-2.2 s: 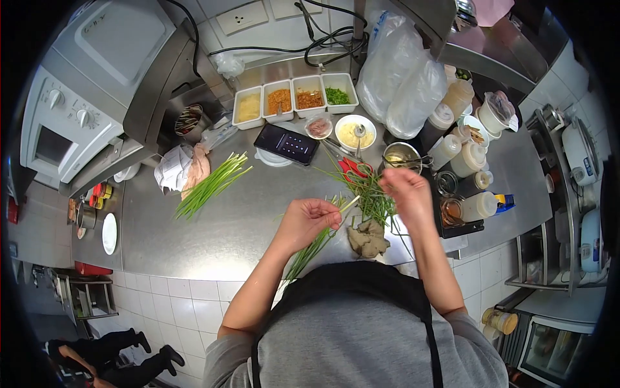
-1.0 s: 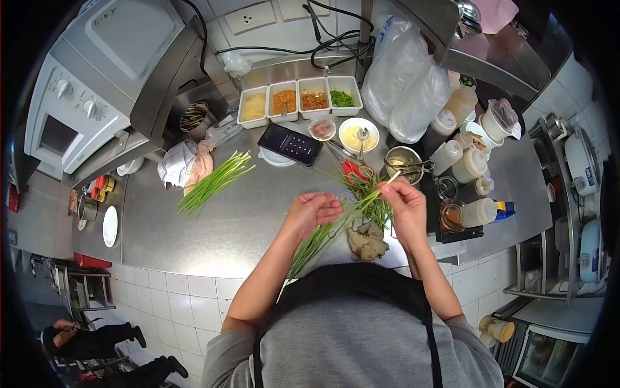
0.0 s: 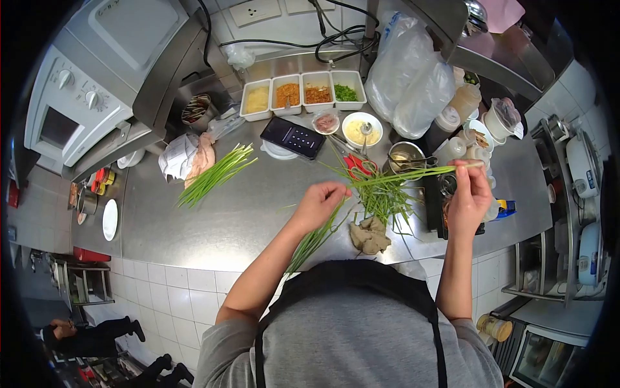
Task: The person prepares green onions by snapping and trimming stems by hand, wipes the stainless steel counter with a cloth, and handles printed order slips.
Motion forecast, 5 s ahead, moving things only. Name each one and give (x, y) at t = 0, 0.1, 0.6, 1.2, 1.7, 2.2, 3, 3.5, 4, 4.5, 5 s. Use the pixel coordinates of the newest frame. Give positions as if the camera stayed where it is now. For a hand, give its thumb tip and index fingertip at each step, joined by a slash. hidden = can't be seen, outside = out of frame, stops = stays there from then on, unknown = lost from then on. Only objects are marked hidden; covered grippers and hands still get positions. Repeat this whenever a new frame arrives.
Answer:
green onion stalk: (418, 174) (446, 177) (362, 199) hidden hidden hidden hidden hidden hidden hidden hidden
green onion stalk: hidden hidden hidden hidden hidden (331, 217) (347, 215) (368, 201) (351, 210) (369, 189) (365, 186)
left hand: (345, 193)/(348, 196) (340, 182)/(343, 185) (351, 202)/(359, 212) (275, 201)/(274, 192) (328, 210)/(325, 206) (335, 211)/(335, 206) (343, 206)/(345, 201) (318, 213)/(320, 212) (346, 193)/(350, 191) (317, 215)/(323, 221) (363, 192)/(373, 186)
right hand: (464, 167)/(460, 166) (473, 174)/(470, 171) (375, 191)/(373, 179) (348, 223)/(344, 214) (352, 231)/(350, 228) (343, 198)/(342, 200) (356, 197)/(355, 197) (383, 181)/(380, 182) (364, 191)/(364, 191) (409, 167)/(407, 169) (376, 175)/(378, 175)

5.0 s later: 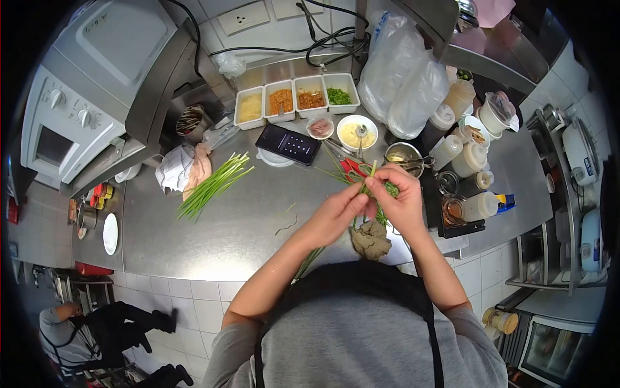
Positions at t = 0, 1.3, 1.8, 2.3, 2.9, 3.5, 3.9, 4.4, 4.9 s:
green onion stalk: (362, 191) (341, 204) hidden hidden hidden hidden hidden hidden hidden
green onion stalk: hidden hidden hidden (326, 217) (326, 212) (346, 210) (352, 213) (339, 214) (337, 212)
left hand: (360, 197)/(371, 190) (339, 207)/(345, 195) (246, 198)/(242, 185) (324, 204)/(327, 200) (327, 194)/(327, 189) (341, 185)/(342, 186) (336, 182)/(337, 182) (348, 205)/(346, 203) (341, 207)/(339, 206)
right hand: (373, 180)/(375, 180) (351, 196)/(352, 195) (347, 200)/(343, 197) (341, 198)/(340, 193) (336, 193)/(336, 191) (353, 196)/(351, 199) (356, 196)/(355, 199) (354, 193)/(350, 194) (345, 189)/(345, 193)

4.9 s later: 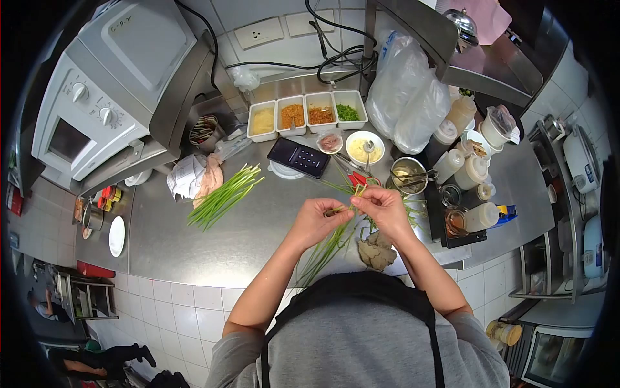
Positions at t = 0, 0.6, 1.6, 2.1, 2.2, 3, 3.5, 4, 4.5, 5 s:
green onion stalk: (347, 221) (339, 218) (358, 215) (395, 199) (399, 201) (426, 198) (267, 205) (242, 249) (281, 234) (348, 215)
left hand: (350, 216)/(349, 215) (338, 209)/(337, 199) (357, 209)/(357, 205) (386, 203)/(393, 209) (393, 211)/(399, 217) (390, 196)/(383, 179) (281, 256)/(265, 233) (243, 234)/(244, 215) (294, 213)/(301, 189) (369, 188)/(369, 165)
right hand: (354, 200)/(355, 203) (345, 192)/(348, 198) (366, 197)/(369, 200) (406, 186)/(407, 194) (413, 183)/(413, 190) (446, 183)/(444, 189) (272, 183)/(272, 187) (247, 211)/(243, 212) (300, 197)/(297, 201) (377, 220)/(380, 201)

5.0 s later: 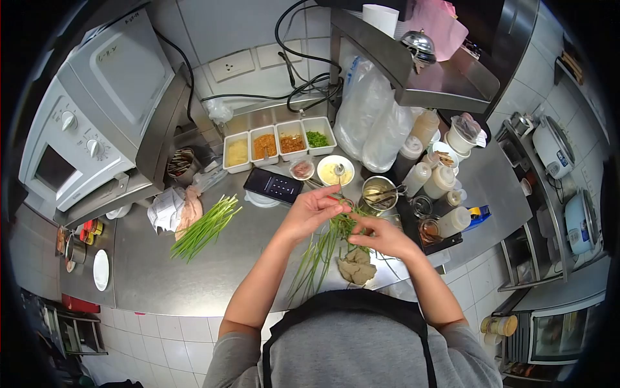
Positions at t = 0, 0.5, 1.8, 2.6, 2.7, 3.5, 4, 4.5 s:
green onion stalk: (325, 236) (328, 247) (203, 227) hidden hidden hidden hidden hidden
green onion stalk: hidden hidden hidden hidden hidden (294, 255) (296, 249) (303, 244)
left hand: (341, 209)/(340, 188) (351, 220)/(355, 222) (212, 231)/(212, 228) (298, 253)/(297, 245) (299, 254)/(296, 246) (279, 254)/(273, 253) (303, 240)/(308, 248) (298, 252)/(298, 249)
right hand: (353, 237)/(354, 219) (364, 202)/(361, 206) (312, 241)/(307, 241) (314, 239)/(309, 236) (314, 239)/(310, 235) (312, 244)/(309, 243) (303, 235)/(301, 236) (311, 226)/(310, 227)

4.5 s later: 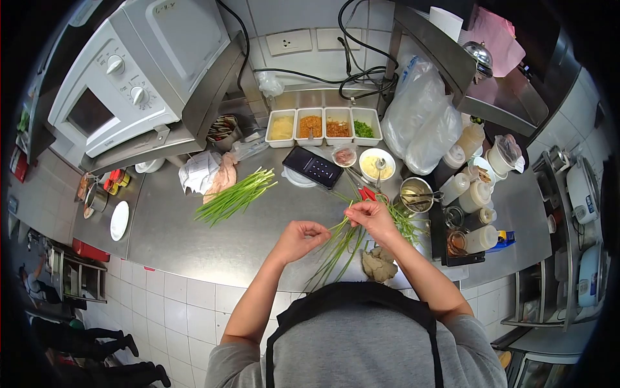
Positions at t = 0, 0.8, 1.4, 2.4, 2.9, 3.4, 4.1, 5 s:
green onion stalk: (334, 229) (286, 197) hidden hidden hidden hidden hidden hidden
green onion stalk: hidden hidden hidden (330, 235) (326, 225) (343, 205) (358, 197) (328, 203)
left hand: (328, 236)/(328, 234) (295, 239)/(287, 222) (286, 233)/(287, 230) (320, 238)/(318, 236) (337, 209)/(341, 212) (328, 207)/(332, 207) (343, 214)/(348, 215) (363, 260)/(354, 232)
right hand: (346, 212)/(345, 214) (300, 176)/(297, 179) (341, 208)/(339, 206) (342, 225)/(343, 225) (342, 205)/(339, 201) (370, 176)/(369, 180) (391, 171)/(391, 173) (328, 181)/(329, 170)

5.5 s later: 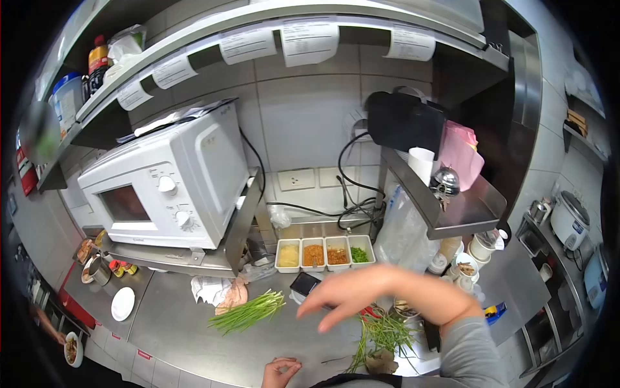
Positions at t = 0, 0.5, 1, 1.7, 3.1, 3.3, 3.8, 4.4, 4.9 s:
single printed order slip: hidden hidden hidden (310, 261) (98, 129) (100, 121) stops
strip of printed order slips: (412, 93) (419, 87) (425, 83) (261, 244) (138, 287) (139, 279) (162, 283) (164, 306) (186, 284)
left hand: (299, 364)/(297, 369) (293, 362)/(296, 376) (290, 355)/(295, 369) (216, 235)/(257, 205) (114, 291)/(125, 272) (113, 282)/(125, 271) (118, 303)/(152, 261) (148, 310)/(154, 297) (164, 309)/(141, 277)
right hand: (322, 325)/(303, 307) (426, 70)/(427, 63) (434, 64)/(431, 57) (315, 232)/(304, 225) (99, 125)/(100, 114) (86, 173)/(88, 145) (127, 273)/(123, 264) (196, 304)/(191, 282) (193, 290)/(195, 285)

